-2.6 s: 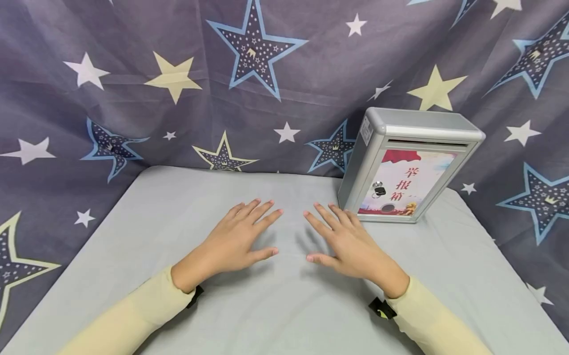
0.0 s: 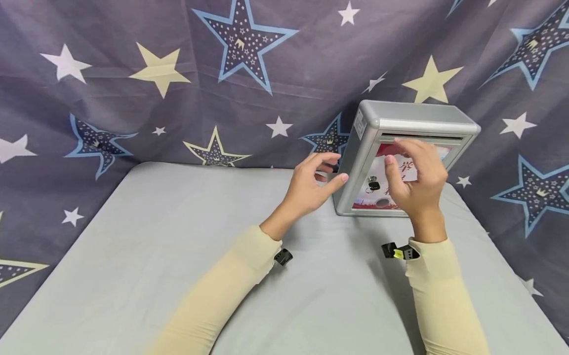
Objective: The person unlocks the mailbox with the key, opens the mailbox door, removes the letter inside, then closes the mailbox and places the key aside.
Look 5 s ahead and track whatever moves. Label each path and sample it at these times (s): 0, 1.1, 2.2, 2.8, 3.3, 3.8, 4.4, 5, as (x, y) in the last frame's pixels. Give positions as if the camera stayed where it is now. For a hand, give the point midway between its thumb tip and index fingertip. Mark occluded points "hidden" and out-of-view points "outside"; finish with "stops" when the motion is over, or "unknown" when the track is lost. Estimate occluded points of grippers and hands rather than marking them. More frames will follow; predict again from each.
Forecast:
silver mailbox with hinged door: (400, 159) (400, 159) (400, 159) (401, 160) (403, 160) (403, 160) (404, 160) (409, 150)
left hand: (335, 167) (346, 150) (353, 161) (351, 162) (353, 161) (352, 162) (352, 161) (350, 153)
right hand: (385, 148) (467, 141) (448, 157) (439, 165) (434, 166) (433, 167) (430, 166) (435, 157)

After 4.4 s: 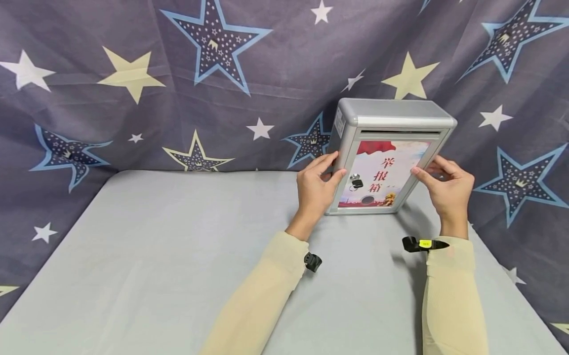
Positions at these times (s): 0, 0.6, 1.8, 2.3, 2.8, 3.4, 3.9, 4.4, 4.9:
silver mailbox with hinged door: (384, 158) (388, 148) (351, 135) (320, 140) (302, 147) (294, 153) stops
black-headed keys on a ring: (357, 182) (355, 176) (315, 166) (286, 168) (268, 173) (262, 178) stops
left hand: (334, 160) (331, 152) (291, 141) (263, 142) (244, 148) (238, 155) (237, 157) stops
right hand: (411, 162) (416, 153) (379, 142) (350, 149) (332, 154) (325, 157) (324, 159) (325, 159) (329, 159)

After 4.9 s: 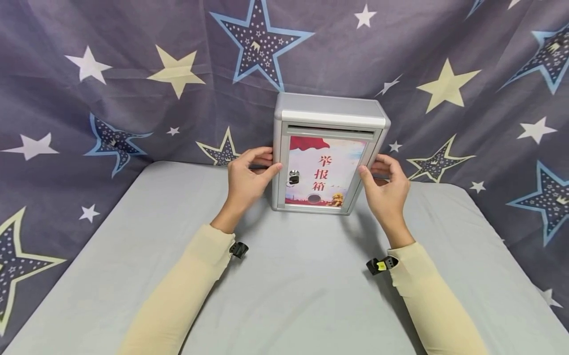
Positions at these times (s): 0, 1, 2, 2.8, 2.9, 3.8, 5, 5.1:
right hand: (361, 162) (359, 161) (296, 189) (280, 181) stops

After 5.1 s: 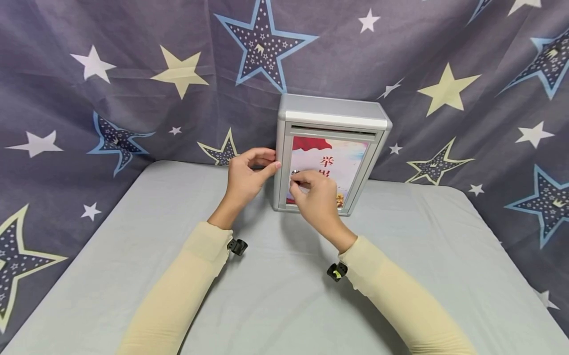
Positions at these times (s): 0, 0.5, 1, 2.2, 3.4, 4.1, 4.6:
black-headed keys on a ring: (296, 179) (296, 178) (296, 180) (301, 193) (329, 219) (374, 233) hidden
right hand: (285, 179) (286, 179) (286, 182) (294, 198) (330, 226) (373, 233) (387, 229)

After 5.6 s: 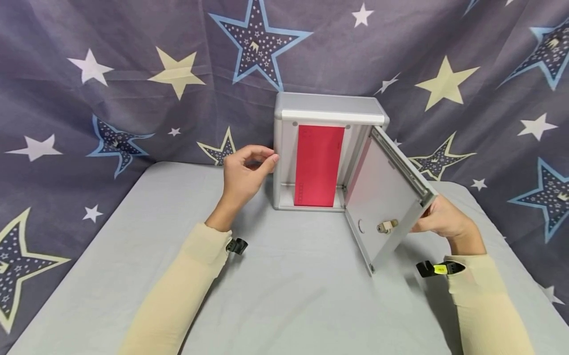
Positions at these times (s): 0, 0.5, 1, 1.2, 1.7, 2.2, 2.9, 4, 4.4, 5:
red envelope: (317, 166) (317, 166) (317, 166) (317, 166) (317, 166) (320, 165) (320, 165) (326, 168) (326, 172) (306, 185)
left hand: (270, 156) (295, 173) (313, 167) (317, 161) (313, 152) (304, 154) (298, 155) (305, 162) (305, 168) (285, 177)

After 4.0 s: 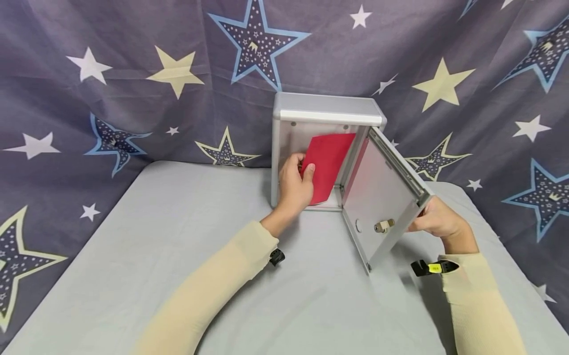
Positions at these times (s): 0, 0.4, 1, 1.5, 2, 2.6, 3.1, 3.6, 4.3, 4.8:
red envelope: (324, 168) (324, 172) (304, 184) (284, 188) (250, 174) (231, 181) (229, 198) (229, 210) stops
left hand: (303, 162) (303, 167) (283, 177) (262, 177) (230, 162) (214, 166) (218, 184) (212, 196) (215, 195) (239, 177)

